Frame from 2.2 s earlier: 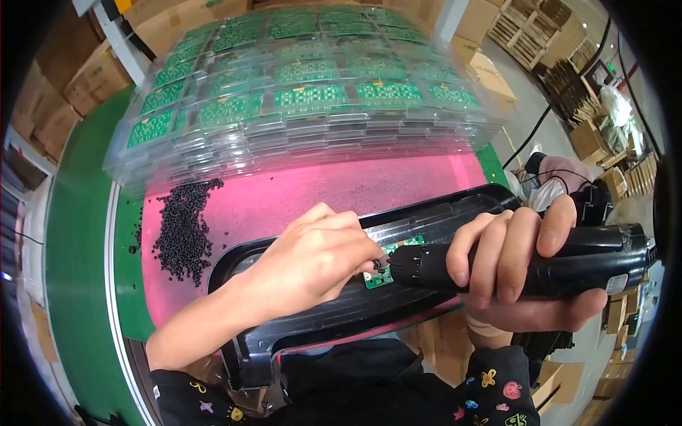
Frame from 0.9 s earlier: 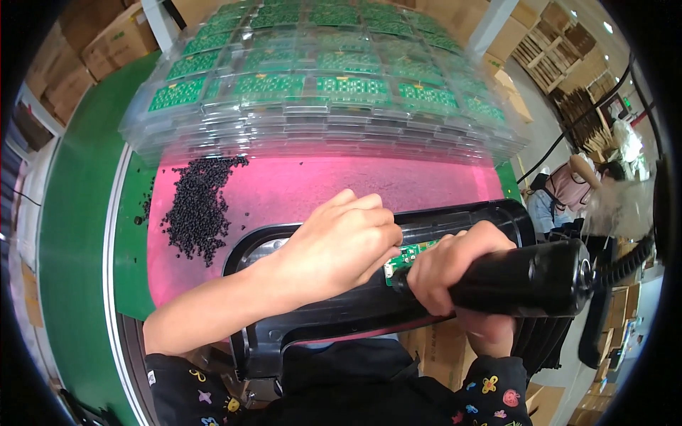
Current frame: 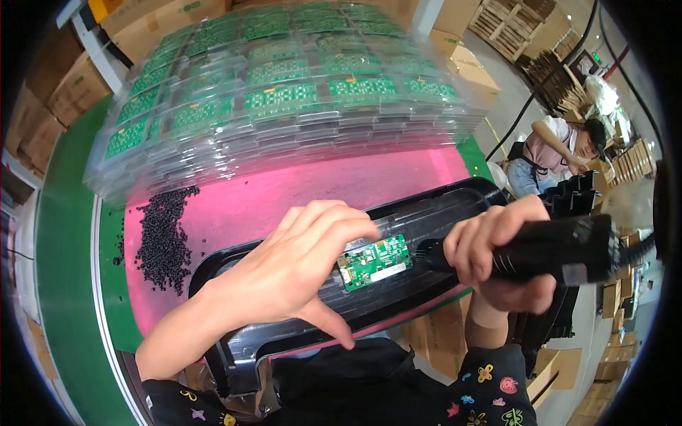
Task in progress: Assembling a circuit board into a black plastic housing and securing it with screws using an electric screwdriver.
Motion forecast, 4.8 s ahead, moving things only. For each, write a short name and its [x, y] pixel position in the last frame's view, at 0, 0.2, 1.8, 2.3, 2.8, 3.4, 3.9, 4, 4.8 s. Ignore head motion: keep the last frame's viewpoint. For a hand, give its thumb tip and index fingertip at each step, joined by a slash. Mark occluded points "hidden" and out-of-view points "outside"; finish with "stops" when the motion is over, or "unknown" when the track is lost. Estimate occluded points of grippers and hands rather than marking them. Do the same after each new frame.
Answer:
black electric screwdriver: [522, 251] [516, 238] [439, 148] stops
black plastic housing: [346, 293] [346, 293] [387, 253] [177, 353] [71, 376] stops
black plastic housing: hidden hidden [567, 258] [576, 246] [614, 211] [382, 268] [363, 268] [359, 267] [356, 267]
green circuit board: [375, 262] [375, 262] [345, 262] hidden hidden [70, 371] stops
left hand: [349, 337]/[371, 239] [326, 274]/[327, 246] [199, 267]/[202, 252] unknown
right hand: [560, 294]/[506, 230] [548, 264]/[489, 218] [590, 242]/[604, 237] [579, 257]/[583, 259] [609, 257]/[616, 254] [438, 314]/[438, 303] [156, 143]/[139, 119] [140, 141]/[127, 114] [124, 138]/[123, 112]

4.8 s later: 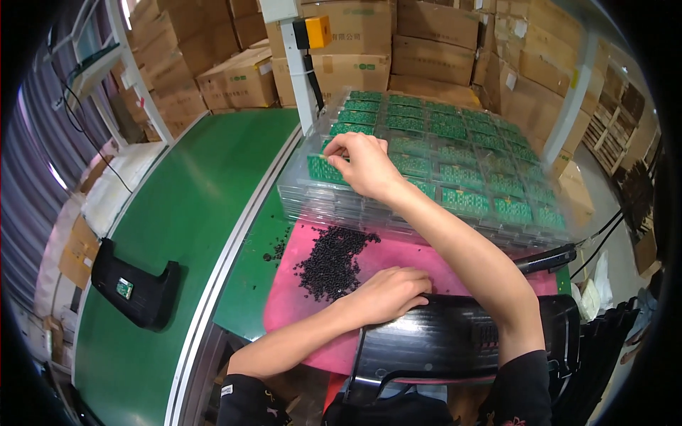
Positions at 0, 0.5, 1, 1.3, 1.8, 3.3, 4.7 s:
black electric screwdriver: [541, 261] [541, 261] [541, 261] [541, 261] [541, 261] [564, 288] [569, 356]
green circuit board: [328, 169] [450, 254] [506, 321] [496, 334] [481, 337] stops
left hand: [423, 302]/[421, 291] [430, 323]/[450, 260] [465, 343]/[487, 300] [464, 352]/[479, 317] [453, 353]/[460, 322] [473, 329]/[476, 309] [464, 351]/[470, 347]
right hand: [329, 169]/[330, 147] [468, 245]/[452, 234] [511, 354]/[535, 295] [505, 356]/[519, 320] [494, 356]/[504, 321] [603, 264]/[583, 252] [595, 377]/[595, 342]

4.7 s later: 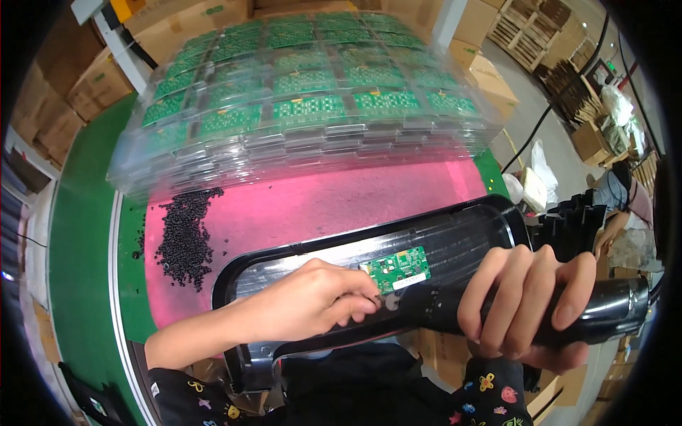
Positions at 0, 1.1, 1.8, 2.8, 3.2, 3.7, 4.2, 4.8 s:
black electric screwdriver: [527, 309] [512, 206] [512, 275] [471, 238] [463, 220] [506, 280] [496, 291] [488, 288]
left hand: [367, 307]/[374, 298] [355, 308]/[351, 298] [368, 297]/[370, 282] [355, 258]/[343, 258] [354, 276]/[343, 267] [366, 287]/[367, 271] [361, 279]/[364, 270] [365, 275]/[355, 267]
right hand: [576, 366]/[572, 305] [489, 224]/[477, 194] [577, 312]/[548, 262] [412, 270]/[421, 224] [395, 259]/[398, 215] [561, 329]/[536, 261] [502, 337]/[478, 274] [469, 326]/[455, 267]

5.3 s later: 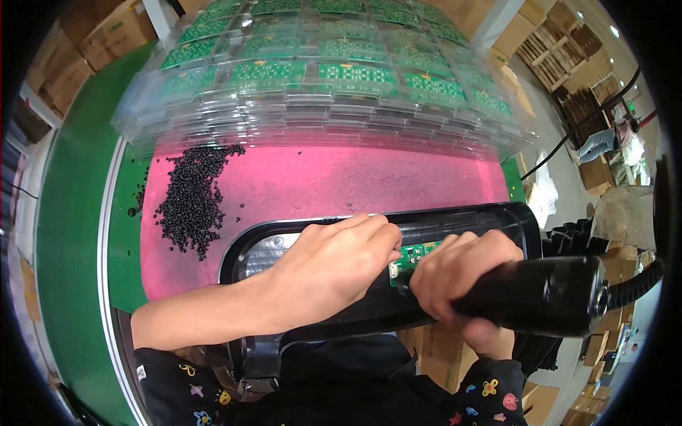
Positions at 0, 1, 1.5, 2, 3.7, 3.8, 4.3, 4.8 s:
black electric screwdriver: [511, 293] [554, 315] [557, 264] [557, 257] [493, 168] stops
black plastic housing: [378, 288] [378, 288] [378, 288] [378, 288] hidden [83, 196] [64, 239] [44, 272]
black plastic housing: hidden hidden hidden hidden [574, 290] [579, 283] [594, 260] [464, 262]
green circuit board: [413, 262] [413, 262] [413, 262] [413, 262] hidden hidden [56, 250] [50, 267]
left hand: [393, 261]/[387, 245] [395, 286]/[405, 270] [380, 300]/[403, 255] [374, 271]/[401, 254] unknown
right hand: [468, 350]/[463, 286] [586, 375]/[587, 314] [560, 268]/[542, 238] [550, 264]/[532, 237] [577, 289]/[579, 291] [576, 287]/[575, 287] [584, 286]/[593, 276] [478, 317]/[452, 299]

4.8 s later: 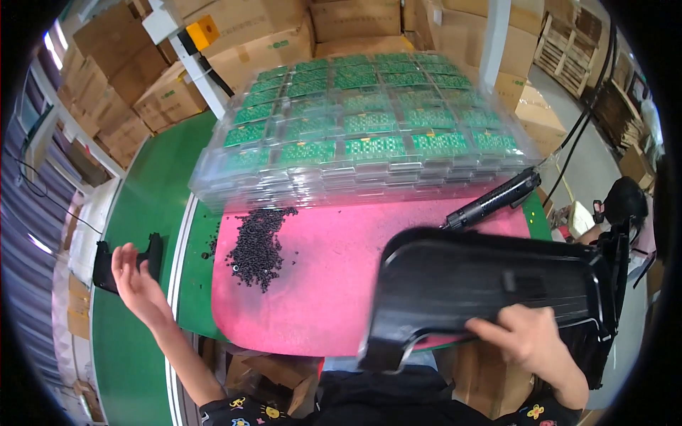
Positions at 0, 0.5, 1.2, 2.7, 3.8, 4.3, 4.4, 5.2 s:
black electric screwdriver: [492, 200] [492, 200] [492, 200] [492, 200] [492, 200] [502, 196] [483, 193] [537, 266]
black plastic housing: [485, 290] [427, 310] [416, 310] [429, 303] [416, 303] [415, 310] stops
green circuit board: [128, 297] [139, 355] stops
green circuit board: [245, 134] [245, 134] [245, 134] [445, 292] stops
left hand: [121, 263]/[118, 248] [203, 390]/[188, 388] [377, 273]/[373, 253] [413, 317]/[416, 277] [317, 243]/[315, 225] [278, 265]/[285, 243] [271, 264]/[277, 248] [444, 291]/[449, 281]
right hand: [500, 340]/[472, 323] [416, 346]/[402, 329] [257, 138]/[247, 106] [471, 311]/[474, 271] [554, 253]/[558, 222] [536, 174]/[559, 157] [516, 171]/[543, 148] [609, 246]/[581, 215]

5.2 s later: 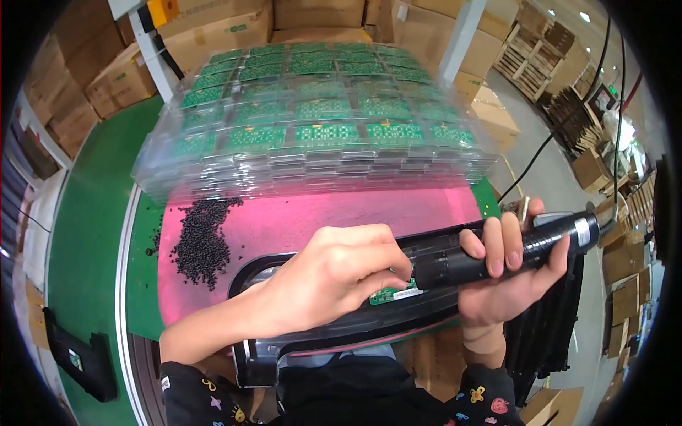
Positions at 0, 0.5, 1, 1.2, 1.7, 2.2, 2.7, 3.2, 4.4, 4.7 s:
black electric screwdriver: [501, 252] [514, 275] [511, 261] [518, 259] [501, 227] [481, 213] [501, 272] [490, 290] [462, 270] [445, 242]
left hand: [396, 282]/[402, 271] [389, 288]/[404, 260] [382, 287]/[388, 273] [379, 271]/[379, 255] [372, 308]/[368, 297] [361, 307]/[359, 298] [373, 298]/[383, 289] [371, 294]/[379, 283] [372, 286]/[380, 274] [372, 257]/[356, 255]
right hand: [568, 233]/[538, 203] [585, 296]/[561, 243] [571, 285]/[531, 227] [565, 286]/[530, 227] [499, 241]/[486, 210] [491, 234]/[467, 207] [563, 309]/[549, 247] [525, 346]/[513, 270] [532, 323]/[511, 254] [465, 272]/[438, 224]

